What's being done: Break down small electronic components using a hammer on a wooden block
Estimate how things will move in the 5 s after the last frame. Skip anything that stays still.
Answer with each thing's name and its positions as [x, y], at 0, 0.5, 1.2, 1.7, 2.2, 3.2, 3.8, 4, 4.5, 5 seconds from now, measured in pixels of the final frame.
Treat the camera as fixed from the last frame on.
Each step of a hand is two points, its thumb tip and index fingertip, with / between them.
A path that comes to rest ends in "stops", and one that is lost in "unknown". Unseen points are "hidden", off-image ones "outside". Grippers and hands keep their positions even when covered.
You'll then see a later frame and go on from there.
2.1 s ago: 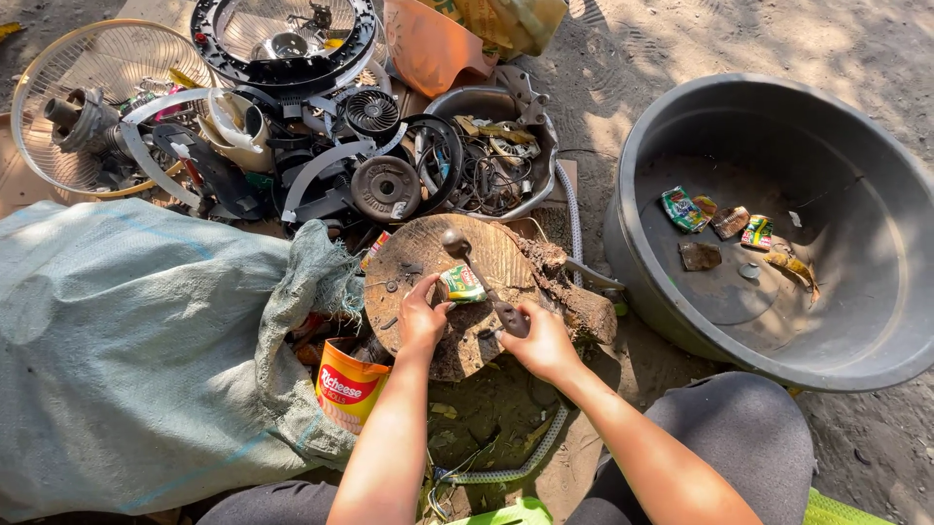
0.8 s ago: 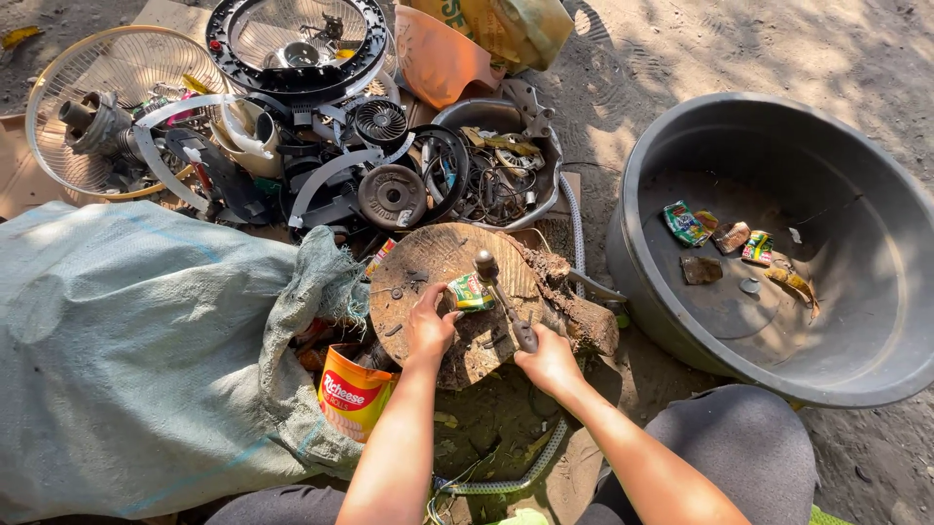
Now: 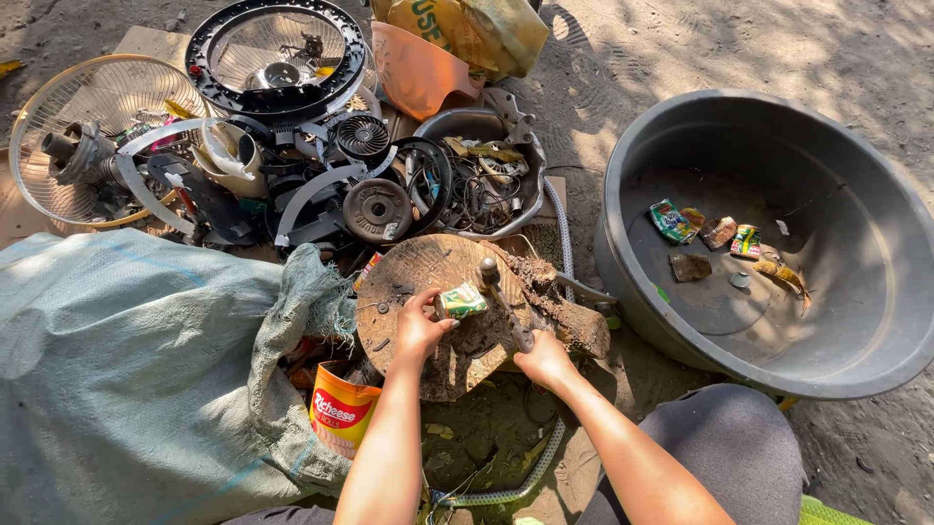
ball-peen hammer: [509, 314] [510, 313] [510, 313] [504, 319] [508, 321] [495, 328] [504, 310] [496, 325] stops
left hand: [458, 327]/[442, 292] [443, 311]/[434, 326] [451, 328]/[442, 308] [444, 328]/[438, 306] [446, 331]/[438, 313] [446, 323]/[439, 306] stops
right hand: [518, 361]/[522, 357] [520, 360]/[522, 354] [520, 362]/[522, 357] [516, 364]/[519, 360] [516, 361]/[527, 368] [500, 371]/[510, 374] [494, 352]/[508, 356] [497, 369]/[510, 374] [491, 369]/[503, 377] [500, 368]/[510, 376]

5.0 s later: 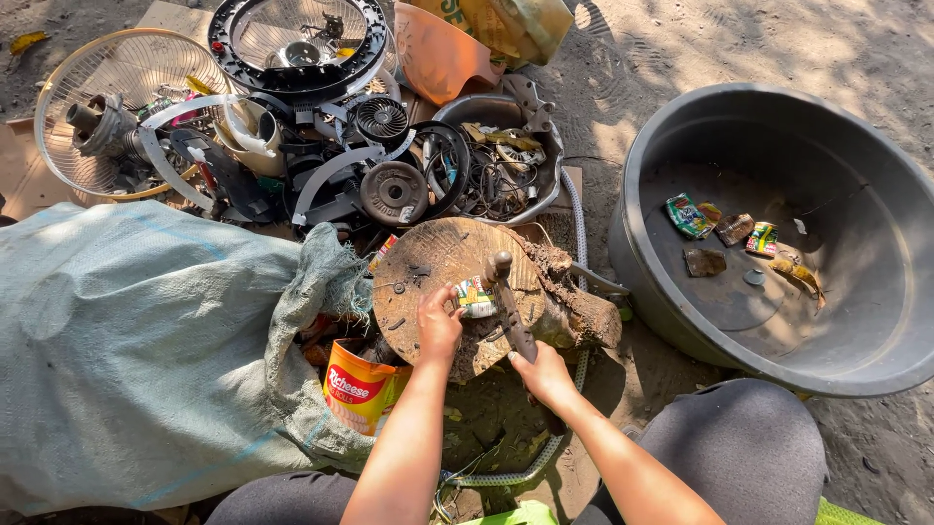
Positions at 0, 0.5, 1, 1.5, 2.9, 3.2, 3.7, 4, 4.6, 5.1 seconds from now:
ball-peen hammer: [511, 316] [516, 305] [509, 323] [528, 304] [528, 317] [527, 317] [526, 305] [510, 328] [521, 305] [510, 326]

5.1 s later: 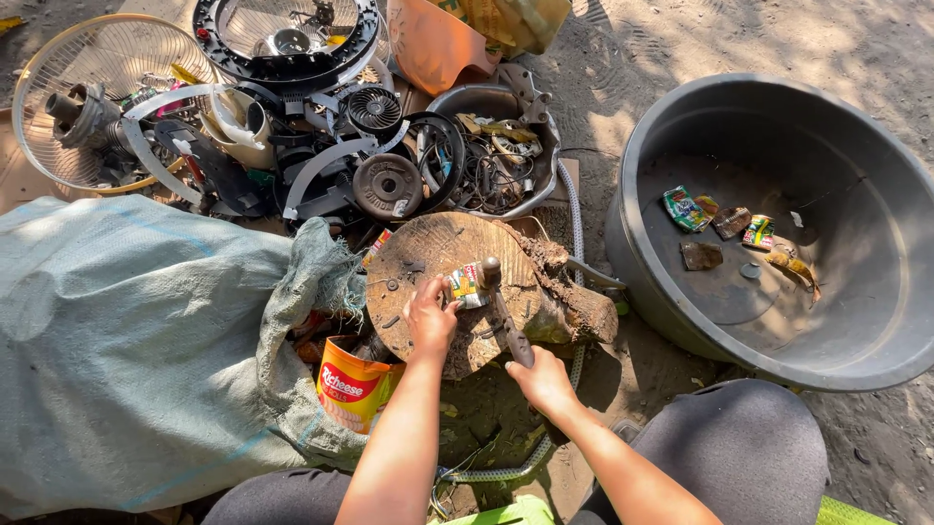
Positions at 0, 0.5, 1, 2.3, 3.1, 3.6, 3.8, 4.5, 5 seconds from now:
ball-peen hammer: [508, 321] [504, 302] [501, 311] [501, 303] [499, 307] [496, 307] [508, 300] [521, 304] [521, 306]
right hand: [512, 370]/[520, 370] [502, 352]/[510, 353] [503, 361]/[515, 364] [505, 353]/[515, 351] [505, 360]/[514, 361] [507, 361]/[515, 356] [511, 353]/[521, 353] [519, 354]/[526, 355] [523, 355]/[528, 355]

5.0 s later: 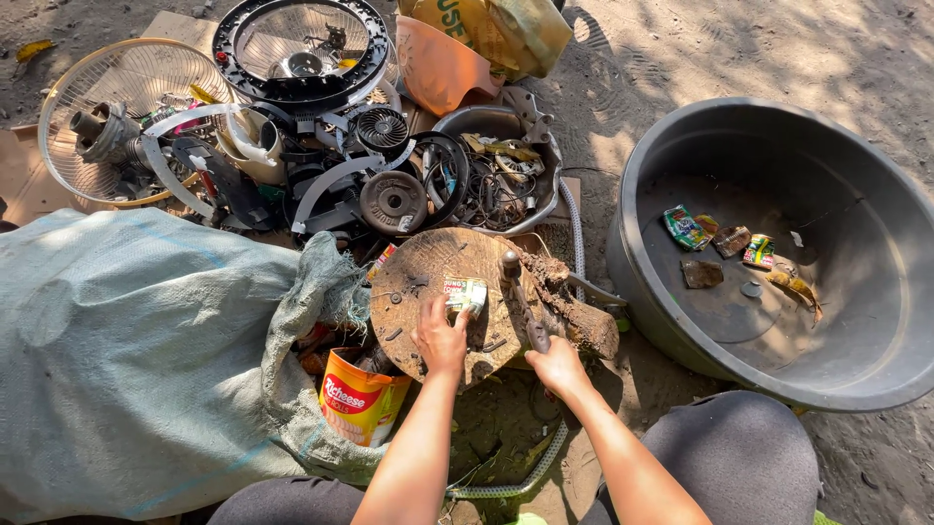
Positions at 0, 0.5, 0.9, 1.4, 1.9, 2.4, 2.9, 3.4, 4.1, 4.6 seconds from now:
ball-peen hammer: [527, 312] [525, 313] [526, 312] [520, 321] [512, 306] [508, 321] [518, 306] [514, 323] [501, 326] [509, 311]
left hand: [470, 307]/[450, 297] [453, 308]/[459, 319] stops

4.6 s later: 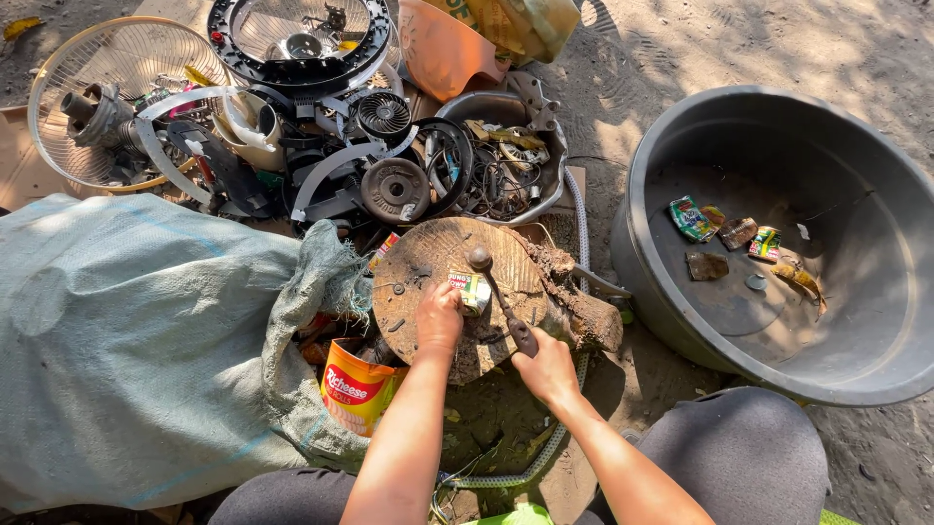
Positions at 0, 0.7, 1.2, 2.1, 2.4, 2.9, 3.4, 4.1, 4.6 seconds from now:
ball-peen hammer: [506, 309] [504, 318] [492, 323] [522, 310] [530, 311] [523, 309] [523, 308] [524, 311] [527, 290]
left hand: [464, 306]/[457, 313] [463, 303]/[456, 312] [458, 302]/[454, 312] [464, 308]/[454, 314] [465, 309]/[455, 313] [480, 313]/[456, 304] [468, 296]/[446, 279] [463, 296]/[461, 294] [463, 295]/[459, 292]

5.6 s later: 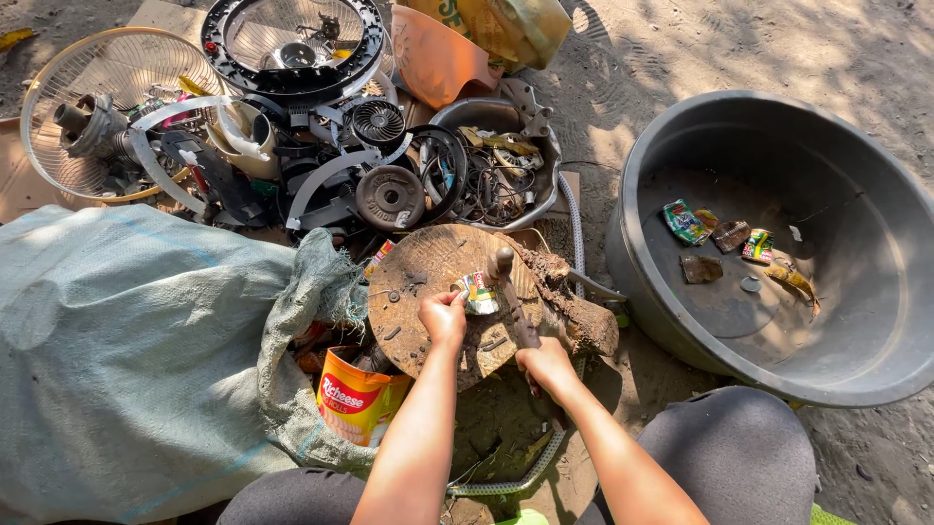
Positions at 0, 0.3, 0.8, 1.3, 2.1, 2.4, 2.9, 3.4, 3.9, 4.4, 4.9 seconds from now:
ball-peen hammer: [517, 311] [519, 312] [531, 311] [531, 312] [529, 316] [529, 313] [525, 311] [521, 305] [508, 319] [532, 321] [535, 317]
left hand: [463, 299]/[458, 296] [466, 298]/[460, 295] [466, 298]/[440, 284] [467, 319]/[452, 285] [462, 312]/[455, 302] [467, 312]/[451, 312] [465, 306]/[464, 310] [470, 305]/[467, 310] [466, 308]/[463, 315] [471, 312]/[452, 296] [484, 321]/[459, 305]
right hand: [523, 363]/[525, 364] [530, 366]/[529, 366] [544, 369]/[540, 366] [538, 370]/[539, 369] [536, 378]/[535, 374] [536, 374]/[535, 371] [538, 369]/[537, 366] [526, 366]/[526, 363] [526, 382]/[528, 375] [548, 378]/[541, 376] [543, 377]/[541, 374]

